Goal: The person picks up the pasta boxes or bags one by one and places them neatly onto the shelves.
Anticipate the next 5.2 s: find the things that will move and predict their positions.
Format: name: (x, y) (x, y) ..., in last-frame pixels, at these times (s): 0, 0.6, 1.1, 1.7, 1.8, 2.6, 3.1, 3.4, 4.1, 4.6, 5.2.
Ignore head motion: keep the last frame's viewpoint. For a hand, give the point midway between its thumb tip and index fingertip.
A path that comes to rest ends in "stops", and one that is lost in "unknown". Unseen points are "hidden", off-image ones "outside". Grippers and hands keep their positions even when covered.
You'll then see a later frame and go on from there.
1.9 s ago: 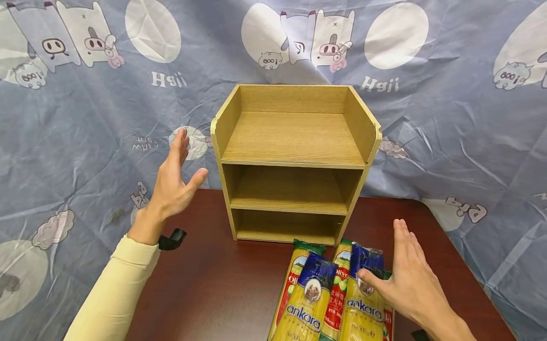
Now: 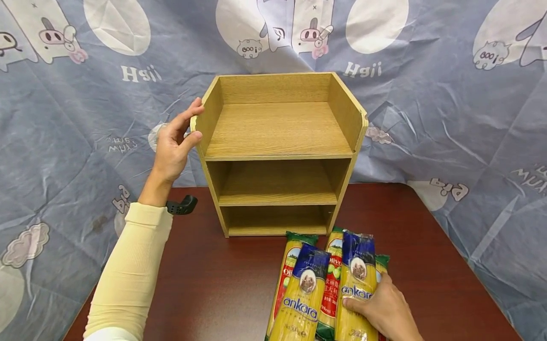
blue and yellow Ankara spaghetti bag: (357, 296) (357, 293) (358, 295) (360, 292) (362, 292) (371, 291) (383, 286) (392, 278) (372, 242) (353, 206) (345, 177)
right hand: (369, 287) (362, 295) (366, 294) (371, 289) (373, 288) (379, 288) (390, 278) (398, 268) (377, 229) (359, 197) (353, 172)

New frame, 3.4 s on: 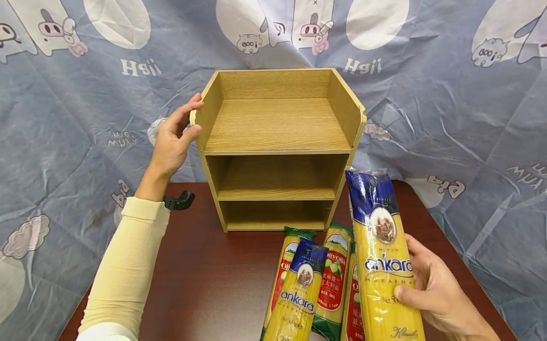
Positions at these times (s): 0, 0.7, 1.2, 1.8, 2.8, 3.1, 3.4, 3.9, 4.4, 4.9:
blue and yellow Ankara spaghetti bag: (386, 269) (367, 233) (350, 198) (345, 171) (338, 150) (337, 151) (337, 151) (337, 152) (336, 152) (331, 143)
right hand: (393, 261) (373, 223) (356, 192) (351, 166) (351, 150) (356, 155) (357, 159) (363, 178) (358, 179) (350, 168)

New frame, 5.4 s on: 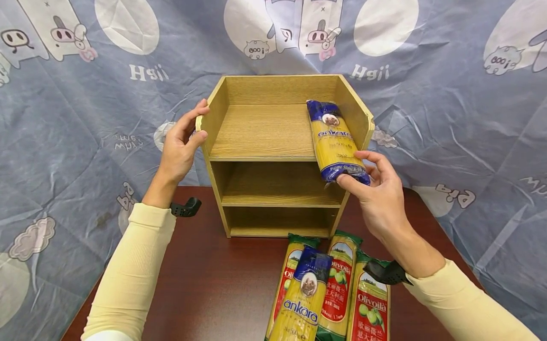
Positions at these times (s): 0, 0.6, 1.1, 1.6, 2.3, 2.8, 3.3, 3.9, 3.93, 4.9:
blue and yellow Ankara spaghetti bag: (335, 141) (331, 130) stops
right hand: (353, 164) (349, 154) (349, 152) (367, 171) (367, 238) (335, 291) (326, 313) (310, 321) stops

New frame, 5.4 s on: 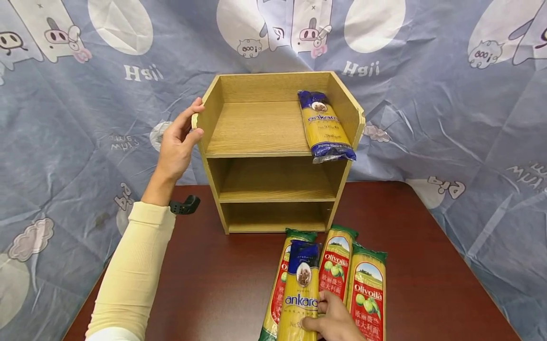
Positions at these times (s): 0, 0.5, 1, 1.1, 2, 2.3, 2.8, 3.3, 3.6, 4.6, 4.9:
blue and yellow Ankara spaghetti bag: (300, 304) (303, 298) (309, 291) (310, 288) (310, 262) (309, 238) (292, 192) (275, 170) (269, 162) (267, 159) (266, 158)
right hand: (311, 312) (307, 303) (312, 295) (313, 293) (315, 264) (314, 241) (297, 193) (282, 167) (277, 157) (287, 163) (286, 170)

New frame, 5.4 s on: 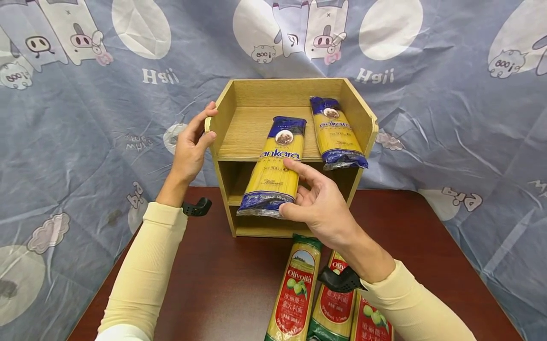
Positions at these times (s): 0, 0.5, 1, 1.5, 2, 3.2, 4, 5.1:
blue and yellow Ankara spaghetti bag: (277, 164) (279, 151) (277, 138) (275, 132) stops
right hand: (290, 185) (293, 166) (290, 154) (290, 149) (291, 146) (316, 186) (374, 232) (389, 290)

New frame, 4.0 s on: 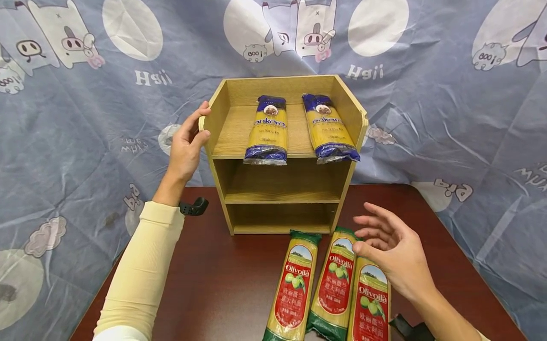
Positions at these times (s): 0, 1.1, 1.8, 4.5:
green and red Olivoila spaghetti bag: (371, 307) (371, 307) (371, 307) (381, 293)
right hand: (367, 223) (385, 280) (384, 317) (394, 308)

